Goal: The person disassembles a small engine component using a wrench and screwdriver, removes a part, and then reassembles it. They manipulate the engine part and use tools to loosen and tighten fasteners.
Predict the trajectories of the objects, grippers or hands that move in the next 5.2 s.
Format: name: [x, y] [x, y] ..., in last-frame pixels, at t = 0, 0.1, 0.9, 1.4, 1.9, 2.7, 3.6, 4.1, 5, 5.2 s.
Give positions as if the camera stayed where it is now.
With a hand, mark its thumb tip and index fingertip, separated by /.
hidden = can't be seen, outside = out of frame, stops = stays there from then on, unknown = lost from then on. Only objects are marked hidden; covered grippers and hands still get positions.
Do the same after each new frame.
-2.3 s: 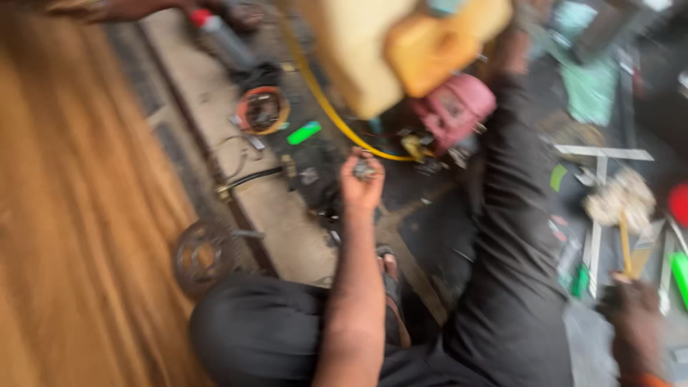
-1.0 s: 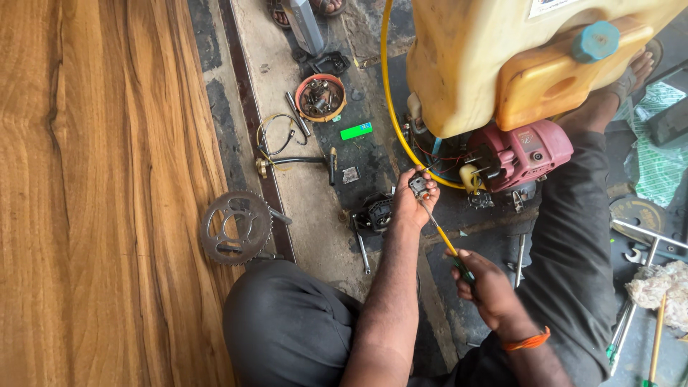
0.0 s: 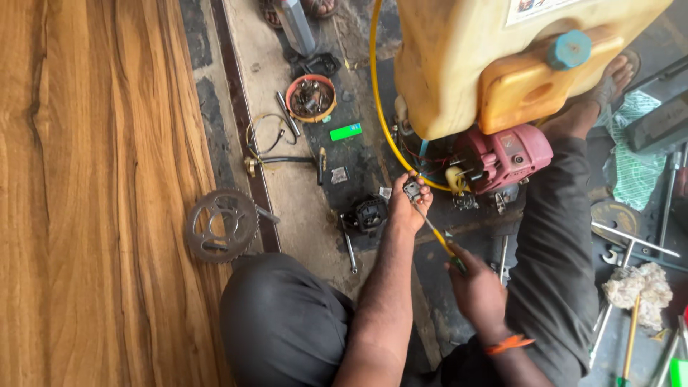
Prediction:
small metal carburetor: [412, 190] [413, 190] [412, 190] [411, 189] [410, 190] [412, 193] [450, 181] [447, 187] [450, 204] [450, 208]
screwdriver with yellow shaft and dark green handle: [446, 245] [446, 248] [449, 248] [450, 243] [448, 248] [446, 246] [481, 267] [488, 265] [543, 236] [523, 227]
left hand: [406, 172]/[413, 173] [406, 173]/[414, 175] [401, 173]/[410, 174] [400, 172]/[410, 173] [398, 172]/[409, 174] [400, 173]/[410, 176] [447, 180]/[450, 169] [447, 189]/[451, 174] [451, 184]/[443, 185] [457, 184]/[454, 186]
right hand: [451, 263]/[456, 249] [454, 257]/[455, 252] [457, 250]/[450, 254] [457, 258]/[466, 247] [456, 251]/[450, 258] [445, 259]/[448, 260] [472, 278]/[476, 275] [478, 278]/[481, 274] [516, 235]/[516, 248] [505, 226]/[500, 234]

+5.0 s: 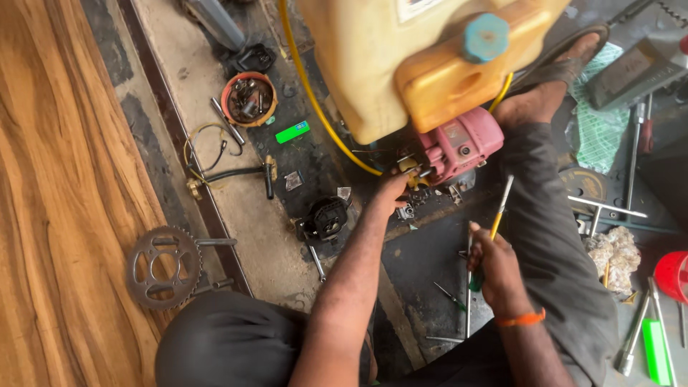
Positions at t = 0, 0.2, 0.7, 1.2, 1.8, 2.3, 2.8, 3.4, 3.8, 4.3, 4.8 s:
screwdriver with yellow shaft and dark green handle: [492, 233] [474, 221] [465, 232] [415, 231] stops
left hand: [413, 174]/[407, 174] [421, 171]/[419, 171] [419, 170]/[417, 173] [419, 167]/[424, 175] [424, 170]/[430, 175] [421, 169]/[426, 180] [427, 169]/[436, 172] [421, 178]/[423, 186] [421, 174]/[423, 183] [422, 171]/[429, 179] [427, 171]/[426, 172]
right hand: [474, 227]/[476, 239] [465, 216]/[461, 224] [452, 234]/[472, 239] [423, 179]/[409, 180] [427, 175]/[415, 177] [425, 174]/[413, 176] [427, 170]/[414, 175] [431, 180]/[417, 183] [432, 178]/[418, 184] [431, 171]/[415, 175] [431, 173]/[419, 176]

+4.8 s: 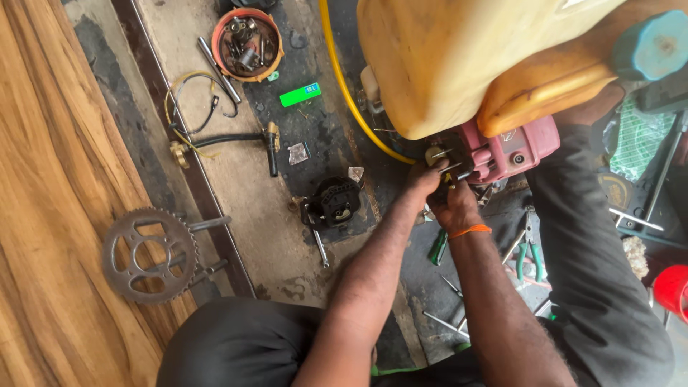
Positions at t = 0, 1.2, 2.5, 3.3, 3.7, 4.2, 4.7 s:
small metal carburetor: [440, 193] [440, 197] [432, 211] [435, 198] [434, 193] [439, 194] [437, 187]
left hand: [447, 162]/[441, 160] [439, 162]/[437, 161] [431, 174]/[431, 175] [441, 165]/[437, 165] [431, 173]/[434, 177] [442, 172]/[441, 172] [432, 166]/[431, 166]
right hand: [453, 166]/[436, 166] [449, 168]/[436, 163] [450, 159]/[433, 154] [442, 170]/[428, 164] [438, 162]/[425, 163] [443, 165]/[428, 164] [449, 170]/[435, 163]

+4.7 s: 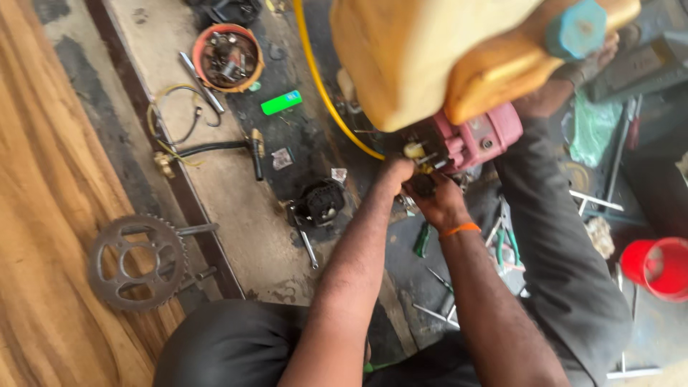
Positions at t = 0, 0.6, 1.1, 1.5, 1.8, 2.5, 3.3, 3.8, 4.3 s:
right hand: [433, 167]/[419, 161] [431, 161]/[419, 162] [448, 154]/[434, 152] [426, 163]/[414, 161] [427, 158]/[413, 157] [424, 155]/[410, 155] [431, 155]/[413, 153] [430, 164]/[416, 166] [521, 256]/[539, 226]

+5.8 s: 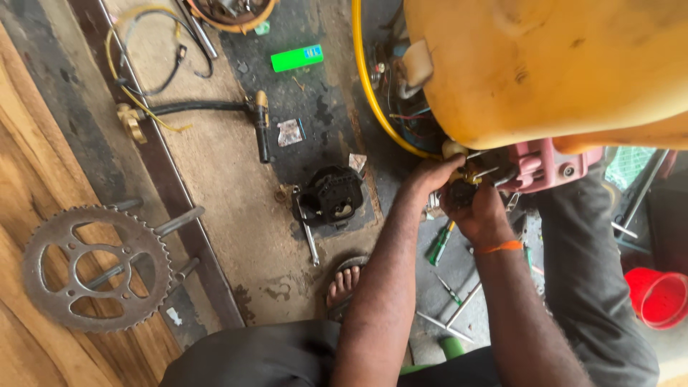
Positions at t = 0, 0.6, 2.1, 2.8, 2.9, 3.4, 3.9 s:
small metal carburetor: [461, 193] [449, 194] [449, 193] [449, 186] [453, 179] [445, 188] [444, 189]
left hand: [463, 156]/[454, 163] [462, 157]/[451, 160] [455, 164]/[443, 161] [455, 155]/[445, 153] [456, 153]/[440, 140] [445, 160]/[441, 159] [444, 162]/[437, 154]
right hand: [483, 165]/[459, 165] [464, 164]/[452, 163] [465, 158]/[446, 151] [468, 153]/[445, 147] [473, 147]/[448, 141] [457, 162]/[443, 160] [463, 157]/[451, 154]

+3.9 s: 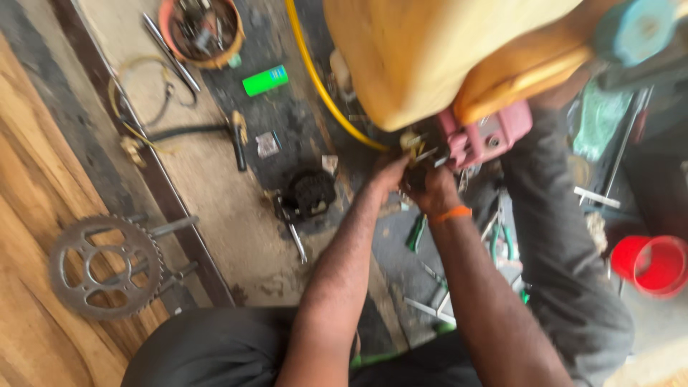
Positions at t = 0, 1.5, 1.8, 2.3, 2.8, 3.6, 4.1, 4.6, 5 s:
small metal carburetor: [415, 178] [440, 190] [445, 196] [418, 175] [431, 185] [424, 179] [419, 163] [412, 179] [437, 194]
left hand: [412, 154]/[409, 149] [419, 164]/[420, 152] [417, 162]/[415, 153] [403, 148]/[399, 150] [420, 156]/[413, 146] [410, 156]/[407, 146] [404, 147]/[403, 141] [409, 117]/[405, 120] [299, 210]/[260, 214]
right hand: [423, 146]/[413, 145] [599, 323]/[613, 306] [613, 330]/[616, 310] [616, 321]/[617, 306] [612, 328]/[610, 311] [609, 325]/[610, 308] [610, 322]/[608, 312] [587, 308]/[600, 293] [575, 335]/[610, 322]

